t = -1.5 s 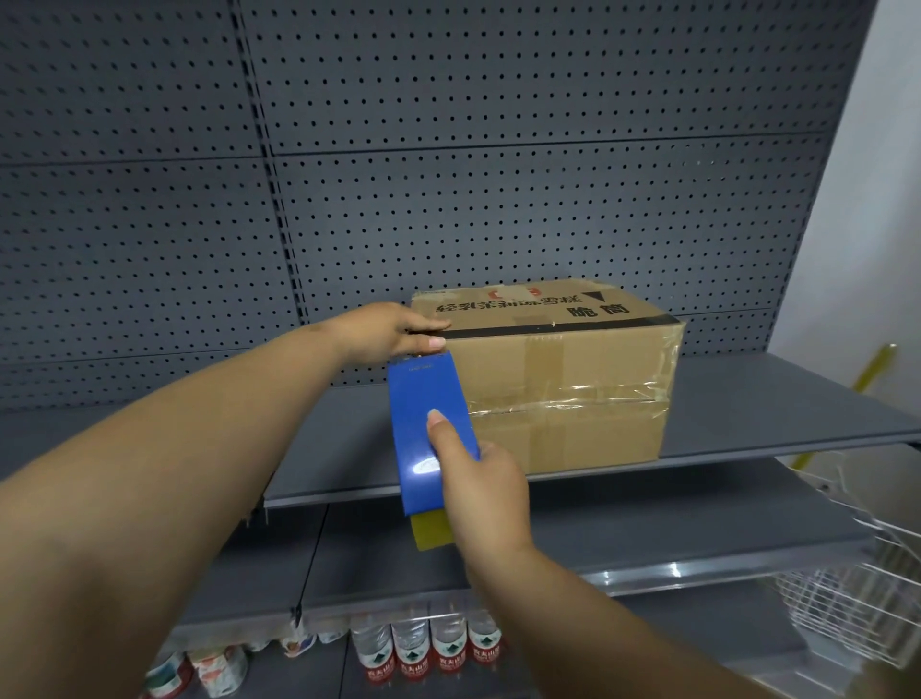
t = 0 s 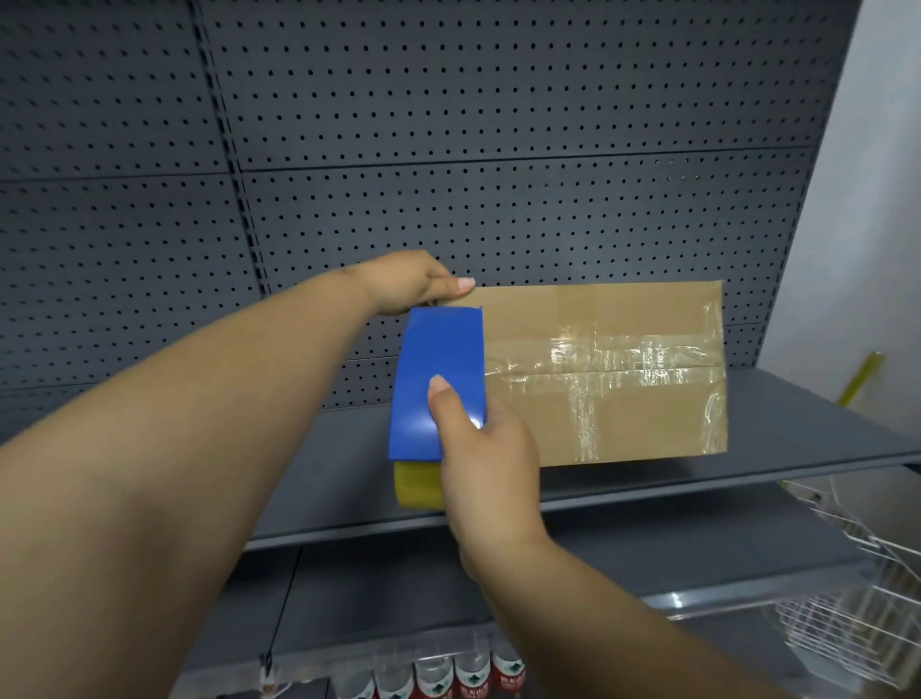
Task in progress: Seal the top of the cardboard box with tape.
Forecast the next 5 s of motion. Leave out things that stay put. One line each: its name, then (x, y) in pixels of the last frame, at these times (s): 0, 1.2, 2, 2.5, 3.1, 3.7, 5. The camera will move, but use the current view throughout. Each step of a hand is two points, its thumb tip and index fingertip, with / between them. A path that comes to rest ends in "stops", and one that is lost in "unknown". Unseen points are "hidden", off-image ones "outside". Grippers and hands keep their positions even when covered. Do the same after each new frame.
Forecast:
brown cardboard box: (578, 375) (599, 335) (603, 346) (589, 350) (588, 350) (609, 311) (619, 307)
blue tape dispenser with yellowish tape roll: (436, 404) (465, 357) (467, 383) (448, 386) (456, 440) (478, 375) (484, 360)
left hand: (470, 281)/(432, 303) (496, 230)/(465, 272) (501, 273)/(474, 288) (513, 277)/(467, 286) (522, 278)/(481, 286) (519, 228)/(498, 227) (489, 202)/(517, 206)
right hand: (437, 374)/(428, 416) (458, 312)/(452, 358) (464, 347)/(457, 396) (450, 356)/(448, 395) (457, 411)/(454, 447) (477, 332)/(481, 382) (482, 316)/(479, 362)

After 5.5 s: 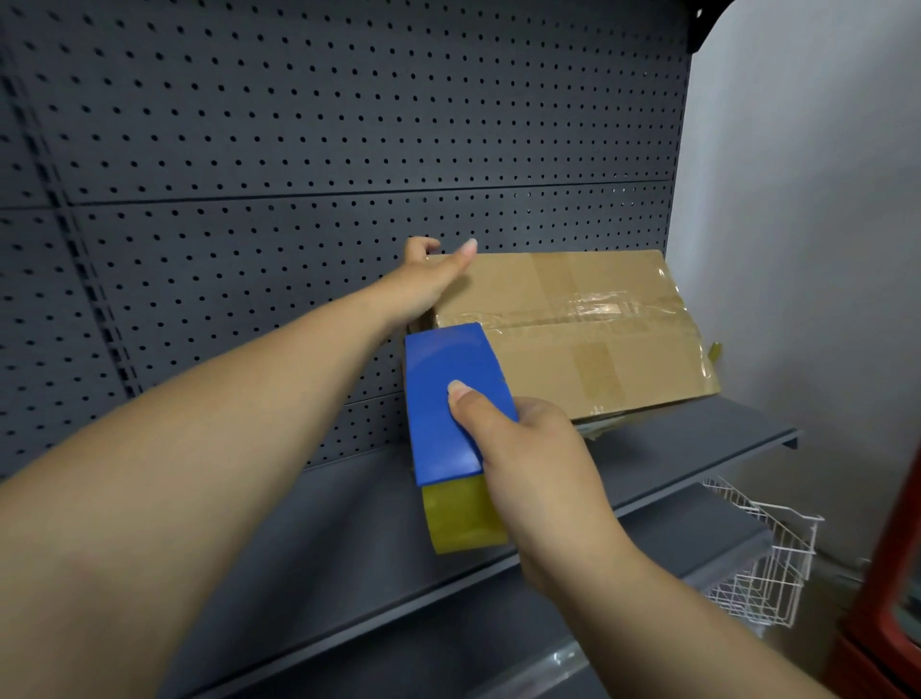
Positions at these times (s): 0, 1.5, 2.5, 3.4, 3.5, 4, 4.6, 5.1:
blue tape dispenser with yellowish tape roll: (458, 432) (480, 481) (502, 529) (487, 431) (488, 435) (489, 450) (530, 479) (522, 467)
left hand: (471, 241)/(442, 246) (482, 269)/(411, 226) (477, 274)/(412, 221) (472, 284)/(443, 252) (470, 284)/(443, 253) (471, 288)/(443, 261) (477, 295)/(451, 266) (492, 296)/(495, 272)
right hand: (452, 377)/(456, 432) (481, 455)/(475, 489) (503, 493)/(505, 531) (489, 396)/(481, 431) (489, 400)/(479, 435) (491, 419)/(488, 454) (522, 426)/(518, 476) (520, 384)/(510, 365)

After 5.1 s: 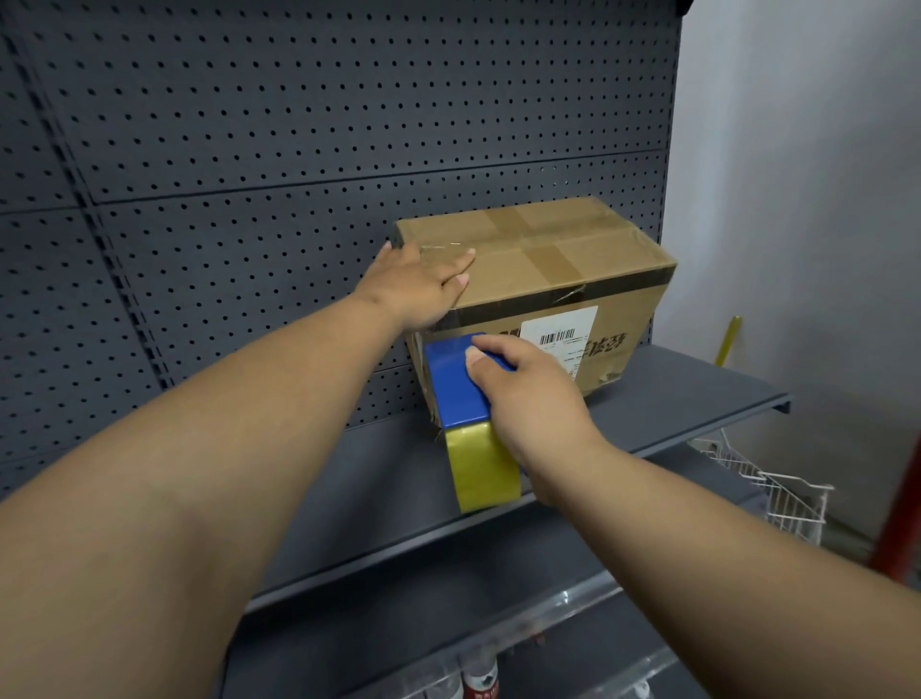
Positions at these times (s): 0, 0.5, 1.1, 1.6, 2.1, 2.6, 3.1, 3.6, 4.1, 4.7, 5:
brown cardboard box: (530, 307) (528, 298) (522, 301) (523, 301) (530, 302) (543, 305) (556, 318) (572, 382) (530, 400) (532, 398) (524, 399)
blue tape dispenser with yellowish tape roll: (472, 415) (477, 391) (479, 409) (566, 331) (567, 306) (619, 249) (642, 206) (661, 248) (634, 285) (637, 245) (638, 284)
left hand: (462, 268)/(468, 247) (468, 273)/(472, 251) (458, 265)/(465, 246) (480, 299)/(454, 262) (478, 324)/(444, 266) (518, 325)/(469, 258) (570, 263)/(515, 247) (590, 381)/(565, 303) (540, 426)/(521, 355) (589, 326)/(549, 339) (585, 321)/(557, 322)
right hand: (466, 341)/(464, 327) (419, 348)/(456, 320) (424, 384)/(458, 330) (525, 293)/(546, 244) (534, 282)/(551, 227) (588, 256)/(607, 179) (621, 197)/(646, 143) (648, 236)/(661, 189) (625, 289)/(623, 235) (630, 277)/(641, 216) (637, 304)/(651, 257)

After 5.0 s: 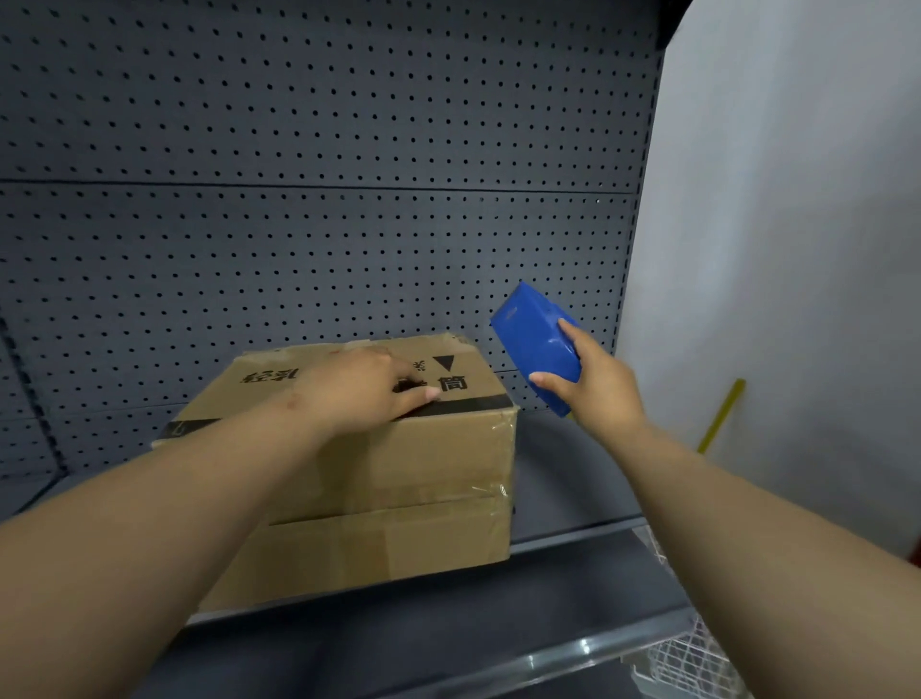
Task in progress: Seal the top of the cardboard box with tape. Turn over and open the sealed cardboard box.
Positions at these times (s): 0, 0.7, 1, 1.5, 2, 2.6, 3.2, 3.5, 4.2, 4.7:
brown cardboard box: (353, 468) (349, 462) (352, 460) (364, 458) (370, 462) (373, 464) (372, 461) (374, 461) (356, 445) (301, 377)
blue tape dispenser with yellowish tape roll: (538, 347) (540, 423) (543, 434) (546, 436) (538, 452) stops
left hand: (442, 387)/(428, 379) (438, 375)/(431, 373) (437, 374)/(430, 371) (447, 367)/(435, 369) (368, 327)/(348, 373) (244, 364)/(234, 405) (249, 362)/(242, 394) (247, 362)/(235, 386) (209, 371)/(199, 398) (182, 377)/(122, 366)
right hand: (529, 371)/(563, 318) (520, 449)/(537, 405) (530, 459)/(534, 415) (547, 449)/(550, 406) (488, 310)/(489, 330) (501, 385)/(485, 396) (487, 342)/(487, 383) (487, 343)/(492, 378) (456, 345)/(480, 386) (424, 390)/(462, 362)

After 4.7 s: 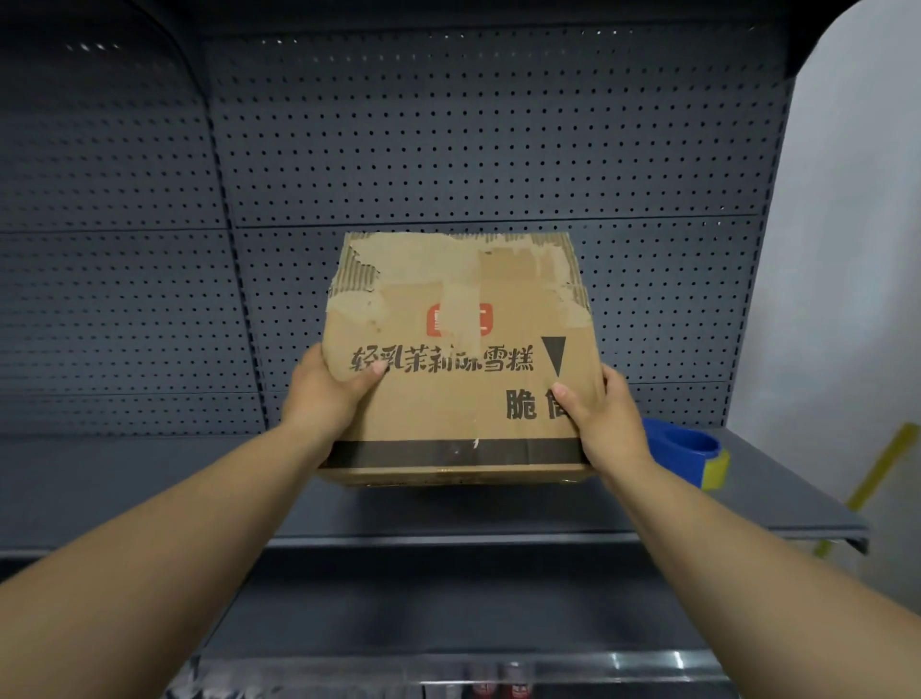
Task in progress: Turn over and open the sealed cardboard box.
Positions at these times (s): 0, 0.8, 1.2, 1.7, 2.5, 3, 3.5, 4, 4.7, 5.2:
brown cardboard box: (460, 363) (429, 406) (411, 402) (410, 397) (399, 395) (405, 400) stops
left hand: (388, 356)/(346, 348) (362, 409)/(316, 363) (334, 390)/(307, 350) (319, 376)/(315, 360) (259, 302)/(313, 328) (321, 384)/(312, 331) (355, 365)/(339, 363) (322, 353)/(353, 329) (327, 357)/(290, 314) (275, 365)/(314, 334)
right hand: (554, 379)/(584, 362) (496, 383)/(549, 358) (488, 389)/(525, 352) (497, 375)/(505, 352) (557, 304)/(521, 334) (505, 382)/(524, 339) (473, 366)/(519, 349) (520, 336)/(543, 373) (528, 343)/(554, 373) (533, 349)/(524, 360)

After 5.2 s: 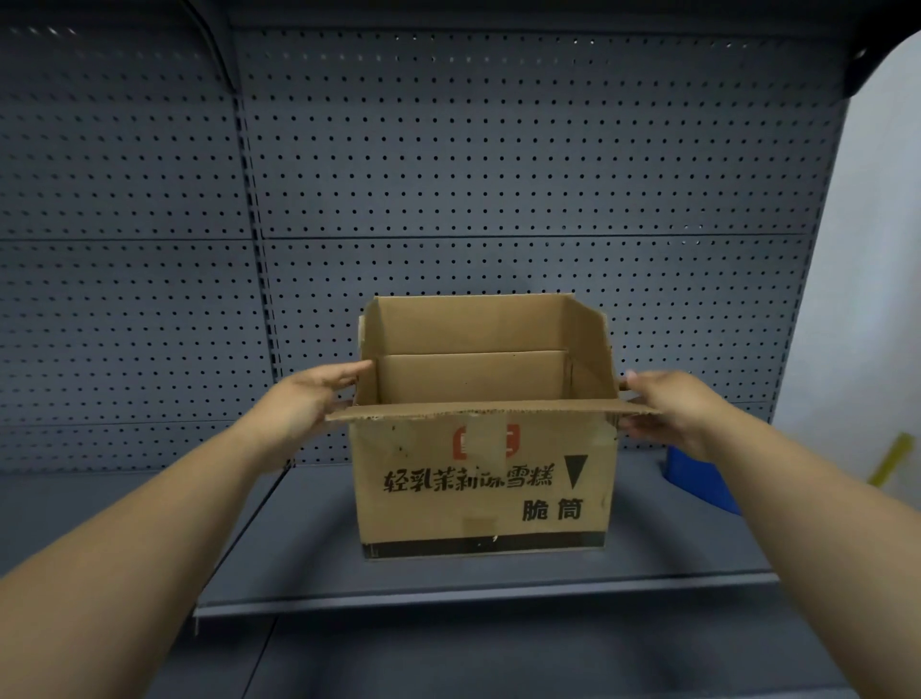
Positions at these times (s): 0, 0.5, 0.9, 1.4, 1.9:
left hand: (336, 400)/(378, 363) (369, 408)/(390, 381) (367, 409)/(387, 397) (371, 378)/(383, 356) (373, 369)/(343, 329)
right hand: (622, 379)/(606, 389) (591, 395)/(593, 365) (576, 405)/(579, 386) (597, 367)/(601, 350) (591, 356)/(618, 325)

